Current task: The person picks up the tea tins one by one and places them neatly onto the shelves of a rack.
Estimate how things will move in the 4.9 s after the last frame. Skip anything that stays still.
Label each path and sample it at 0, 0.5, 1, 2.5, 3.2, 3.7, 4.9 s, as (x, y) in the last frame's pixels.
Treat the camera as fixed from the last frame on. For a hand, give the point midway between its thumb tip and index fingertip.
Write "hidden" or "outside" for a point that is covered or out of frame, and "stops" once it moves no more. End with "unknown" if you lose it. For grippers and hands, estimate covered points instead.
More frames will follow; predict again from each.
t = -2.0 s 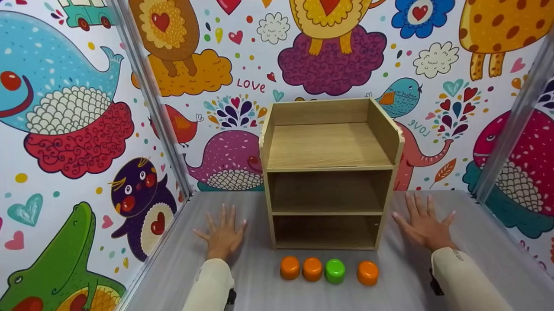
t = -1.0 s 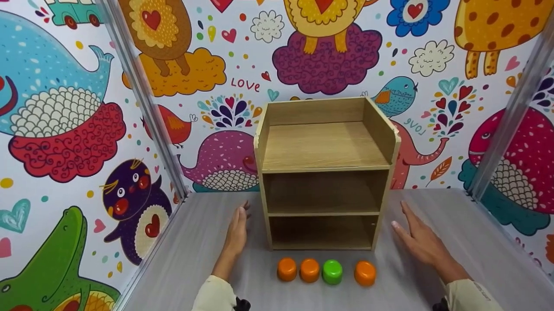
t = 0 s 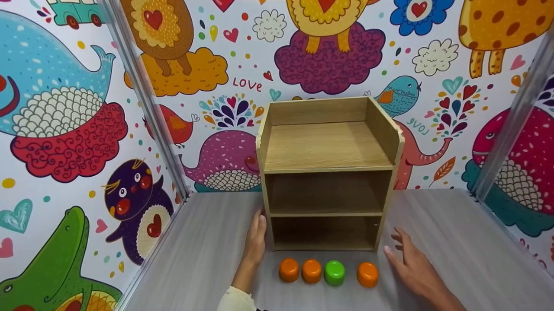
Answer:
left hand: (262, 216) (267, 218) (270, 215) (275, 216) stops
right hand: (387, 241) (379, 248) (371, 252) (359, 260) (357, 271) (355, 275) (357, 277)

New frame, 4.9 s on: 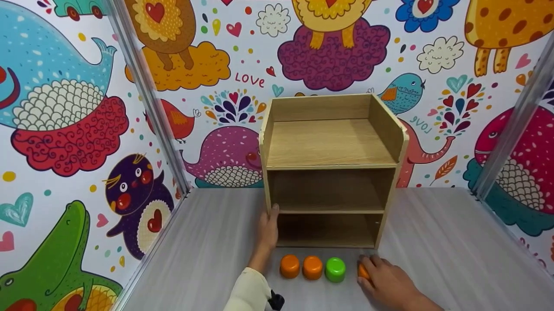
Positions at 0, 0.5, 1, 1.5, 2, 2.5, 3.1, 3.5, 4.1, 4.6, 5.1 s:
orange tea tin: (367, 270) (367, 271) (368, 272) (368, 274) (366, 275) (366, 269) (362, 256) (362, 246) (358, 229) (360, 220) (361, 214)
right hand: (357, 275) (358, 277) (358, 277) (358, 278) (355, 281) (355, 274) (349, 257) (350, 250) (344, 234) (346, 226) (347, 219)

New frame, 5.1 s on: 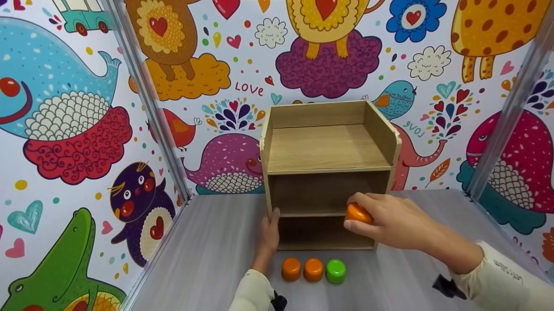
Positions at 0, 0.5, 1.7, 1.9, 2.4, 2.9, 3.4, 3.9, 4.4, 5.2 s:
orange tea tin: (359, 214) (361, 204) (368, 177) (369, 173) (369, 166) (369, 161) (367, 159) (365, 158) stops
right hand: (346, 219) (349, 210) (357, 182) (357, 178) (359, 171) (359, 166) (359, 164) stops

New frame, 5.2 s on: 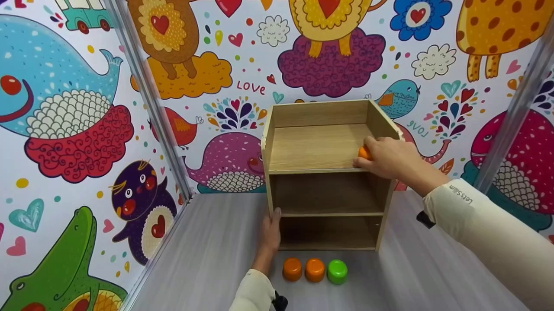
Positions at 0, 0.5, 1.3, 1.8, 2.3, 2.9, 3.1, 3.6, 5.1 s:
right hand: (360, 160) (361, 159) (361, 156) (364, 153) (370, 160) (369, 179) (368, 182) (367, 195) (351, 236)

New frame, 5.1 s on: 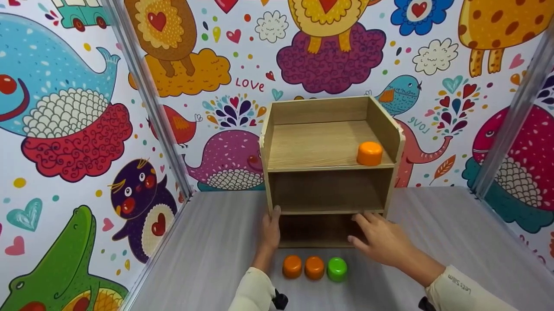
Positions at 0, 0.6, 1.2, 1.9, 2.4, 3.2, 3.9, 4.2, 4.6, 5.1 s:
right hand: (351, 233) (343, 248) (338, 252) (336, 261) (336, 265) (335, 268) (334, 272) stops

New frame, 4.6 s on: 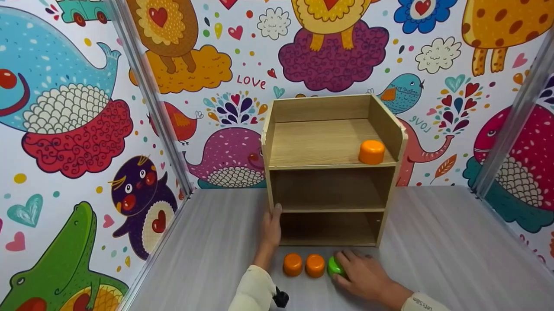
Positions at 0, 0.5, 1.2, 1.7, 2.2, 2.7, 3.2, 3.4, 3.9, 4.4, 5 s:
green tea tin: (338, 267) (337, 267) (335, 267) (335, 267) (337, 267) (341, 270) (346, 274) (346, 277) (343, 283) (344, 278) (344, 271)
right hand: (332, 271) (331, 272) (327, 271) (326, 271) (329, 271) (334, 273) (339, 278) (339, 281) (334, 287) (335, 281) (335, 276)

